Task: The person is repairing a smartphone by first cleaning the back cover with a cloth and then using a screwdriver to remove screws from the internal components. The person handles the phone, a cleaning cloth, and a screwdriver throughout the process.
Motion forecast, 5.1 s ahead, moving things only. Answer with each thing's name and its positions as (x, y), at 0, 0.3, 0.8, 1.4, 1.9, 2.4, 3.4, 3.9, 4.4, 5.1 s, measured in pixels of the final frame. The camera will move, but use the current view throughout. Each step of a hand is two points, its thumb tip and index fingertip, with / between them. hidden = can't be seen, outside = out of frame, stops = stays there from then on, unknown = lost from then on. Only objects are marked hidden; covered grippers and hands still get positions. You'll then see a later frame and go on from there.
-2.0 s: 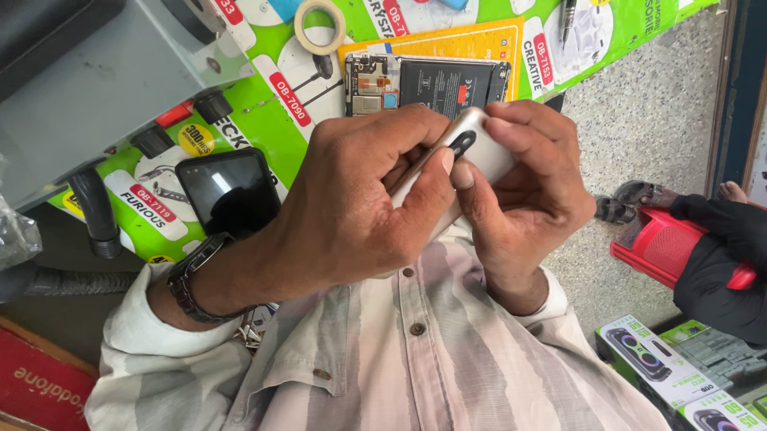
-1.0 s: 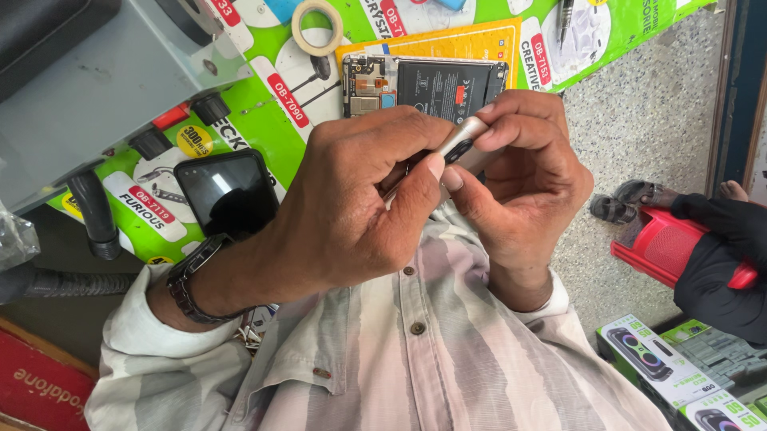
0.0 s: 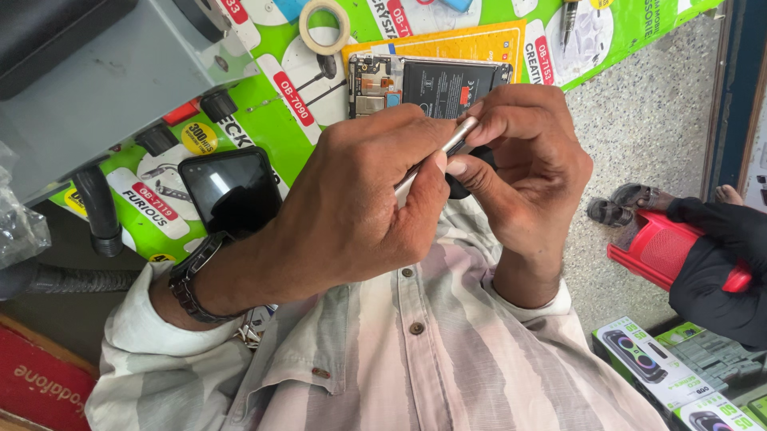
gold phone back cover: (431, 164) (433, 166) (420, 216) (388, 246) (389, 246) (390, 246) (439, 223) (444, 207) (522, 156) (512, 150)
left hand: (437, 165)/(456, 136) (438, 168)/(453, 144) (429, 168)/(436, 173) (426, 172)/(421, 188) (424, 171)/(426, 189) (424, 174)/(427, 189) (462, 176)/(456, 174) (468, 161)/(496, 144) (469, 201)/(533, 148) (458, 208)/(532, 151)
right hand: (444, 161)/(477, 134) (449, 167)/(484, 138) (447, 172)/(457, 151) (450, 177)/(455, 165) (444, 182)/(454, 170) (454, 188)/(457, 178) (513, 132)/(532, 128) (514, 178)/(646, 174) (524, 202)/(723, 270) (511, 194)/(720, 248)

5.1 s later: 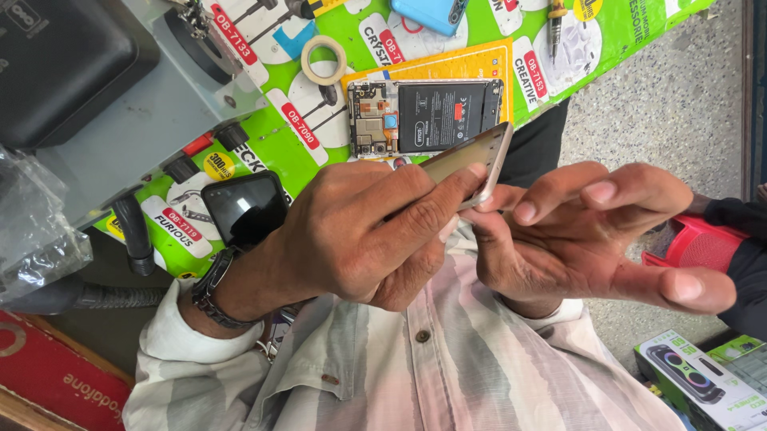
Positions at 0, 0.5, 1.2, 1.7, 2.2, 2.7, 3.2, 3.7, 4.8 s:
gold phone back cover: (463, 165) (418, 105) (401, 173) (377, 146) (391, 149) (394, 147) (397, 147) (381, 159) (357, 197)
yellow screwdriver: (556, 14) (556, 14) (556, 14) (605, 15) (527, 81) (511, 80) (498, 88) (567, 55) (546, 17)
left hand: (425, 218)/(475, 164) (450, 166)/(453, 108) (421, 142)/(402, 92) (395, 96)/(406, 69) (401, 101)/(410, 72) (401, 103)/(412, 69) (399, 103)/(414, 66) (385, 116)/(409, 79) (349, 135)/(373, 118)
right hand: (483, 205)/(658, 244) (443, 202)/(488, 116) (480, 126)/(505, 70) outside (480, 76)/(537, 44) (462, 67)/(506, 38) (457, 80)/(603, 78) (583, 28)/(630, 7) (409, 90)/(405, 65)

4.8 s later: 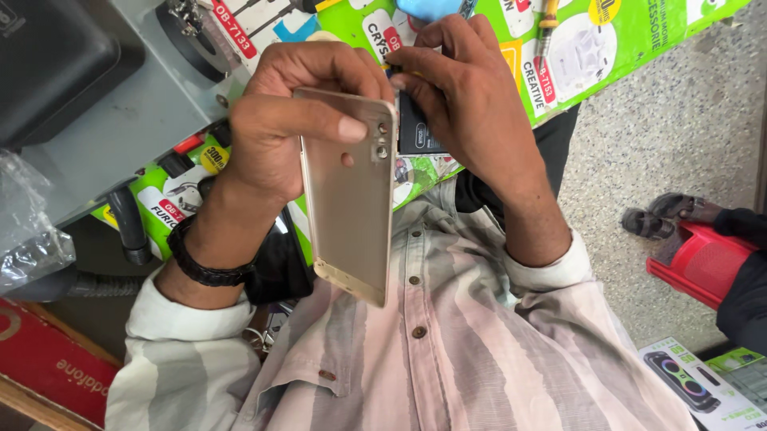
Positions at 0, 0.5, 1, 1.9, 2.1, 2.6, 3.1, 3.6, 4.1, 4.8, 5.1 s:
gold phone back cover: (349, 195) (376, 148) (384, 149) (375, 156) (375, 156) (375, 156) (375, 156) (375, 156) (386, 151) (384, 157) (348, 236)
yellow screwdriver: (548, 22) (548, 22) (548, 22) (548, 22) (548, 22) (548, 22) (548, 22) (550, 1) (598, 7) (620, 67) (633, 93)
small black camera lens cover: hidden (445, 66) (408, 93) (412, 69) (377, 51) (373, 54) (369, 54) (365, 55) stops
left hand: (339, 131)/(365, 114) (382, 86)/(374, 56) (390, 94)/(395, 36) (397, 88)/(379, 89) (365, 66)/(358, 57) (366, 61)/(357, 52) (347, 51)/(338, 42) (373, 69)/(373, 26) (401, 143)/(364, 63) (400, 175)/(365, 92) (387, 228)/(420, 127)
right hand: (405, 84)/(401, 58) (468, 55)/(454, 41) (435, 97)/(433, 63) (445, 76)/(479, 14) (492, 37)/(526, 3) (484, 54)/(496, 22) (456, 97)/(465, 86) (521, 27)/outside (575, 34)/(592, 5) (588, 53)/(607, 41) (579, 95)/(729, 68)

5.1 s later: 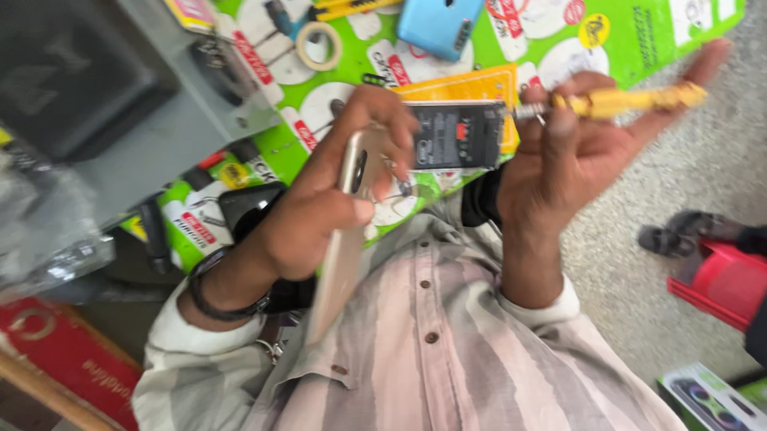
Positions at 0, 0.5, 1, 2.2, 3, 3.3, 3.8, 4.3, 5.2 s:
gold phone back cover: (344, 233) (330, 263) (328, 266) (343, 259) (356, 172) (388, 176) (400, 184) (399, 186) (397, 191)
yellow screwdriver: (605, 103) (528, 224) (468, 239) (471, 272) (480, 127) (464, 104) (466, 94) (540, 231) (497, 86)
left hand: (378, 224)/(408, 135) (329, 249)/(422, 171) (328, 251)/(411, 177) (354, 241)/(423, 138) (378, 128)/(353, 67) (374, 125)/(370, 92) (387, 133)/(378, 106) (360, 318)/(413, 297) (380, 142)/(366, 95)
right hand: (555, 105)/(694, 79) (447, 221)/(666, 245) (390, 214)/(614, 261) (429, 221)/(405, 193) (459, 160)/(497, 83) (436, 153)/(425, 127) (465, 148)/(451, 136) (472, 203)/(478, 163) (474, 178)/(469, 147)

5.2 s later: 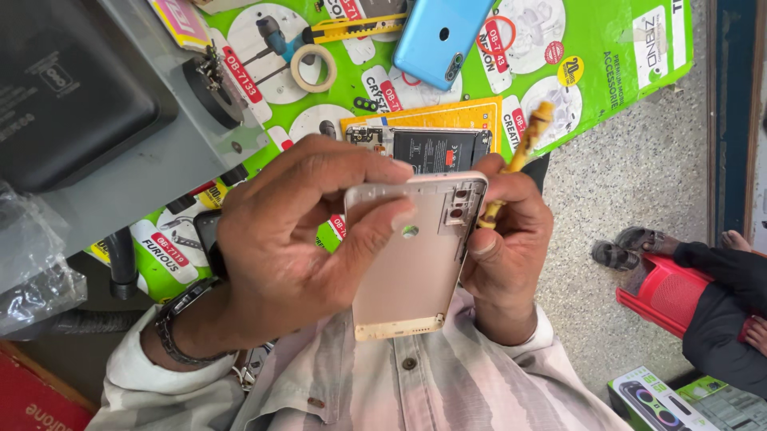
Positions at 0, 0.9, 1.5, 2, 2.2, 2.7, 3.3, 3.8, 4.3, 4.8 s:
gold phone back cover: (410, 254) (360, 287) (352, 307) (349, 310) (347, 311) (342, 314) (330, 315) (336, 312) (377, 209) (394, 216)
yellow screwdriver: (515, 162) (586, 199) (518, 276) (505, 278) (495, 317) (496, 328) (485, 316) (551, 278) (451, 202) (448, 186)
left hand: (398, 209)/(388, 167) (376, 185)/(449, 163) (333, 190)/(458, 201) (335, 199)/(451, 216) (339, 196)/(445, 225) (352, 204)/(435, 246) (345, 203)/(413, 247) (349, 180)/(435, 248) (357, 154)/(370, 121) (381, 157)/(370, 151)
right hand: (486, 243)/(477, 205) (550, 233)/(632, 151) (422, 260)/(676, 315) (427, 263)/(480, 231) (433, 300)/(482, 281) (426, 291)/(433, 284) (418, 277)/(424, 279) (479, 252)/(665, 314) (396, 261)/(458, 175) (415, 219)/(391, 193)

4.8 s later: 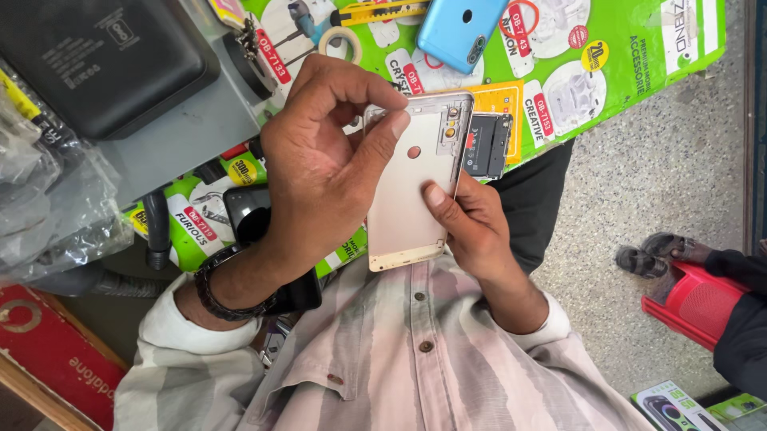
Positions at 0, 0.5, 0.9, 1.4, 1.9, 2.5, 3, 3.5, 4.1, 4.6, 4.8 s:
gold phone back cover: (413, 182) (361, 160) (368, 169) (343, 149) (371, 193) (384, 215) (385, 221) (374, 239) (377, 237) (376, 238) (377, 244)
yellow screwdriver: (467, 153) (464, 144) (547, 66) (623, 47) (602, 50) (501, 112) (497, 117) (497, 153) (491, 141) (491, 142) (501, 145)
left hand: (403, 115)/(394, 108) (399, 163)/(363, 14) (364, 178)/(402, 24) (345, 158)/(368, 18) (352, 193)/(442, 67) (378, 204)/(468, 116) (389, 205)/(463, 120) (394, 212)/(458, 127) (398, 206)/(452, 122) (402, 210)/(457, 124) (397, 213)/(460, 135)
right hand: (434, 191)/(411, 167) (417, 191)/(420, 150) (499, 93)/(507, 82) (551, 76)/(559, 59) (536, 70)/(541, 74) (485, 156)/(470, 152) (470, 162)/(461, 159) (413, 172)/(426, 161) (408, 180)/(424, 164) (417, 173)/(426, 165) (419, 177)/(430, 165)

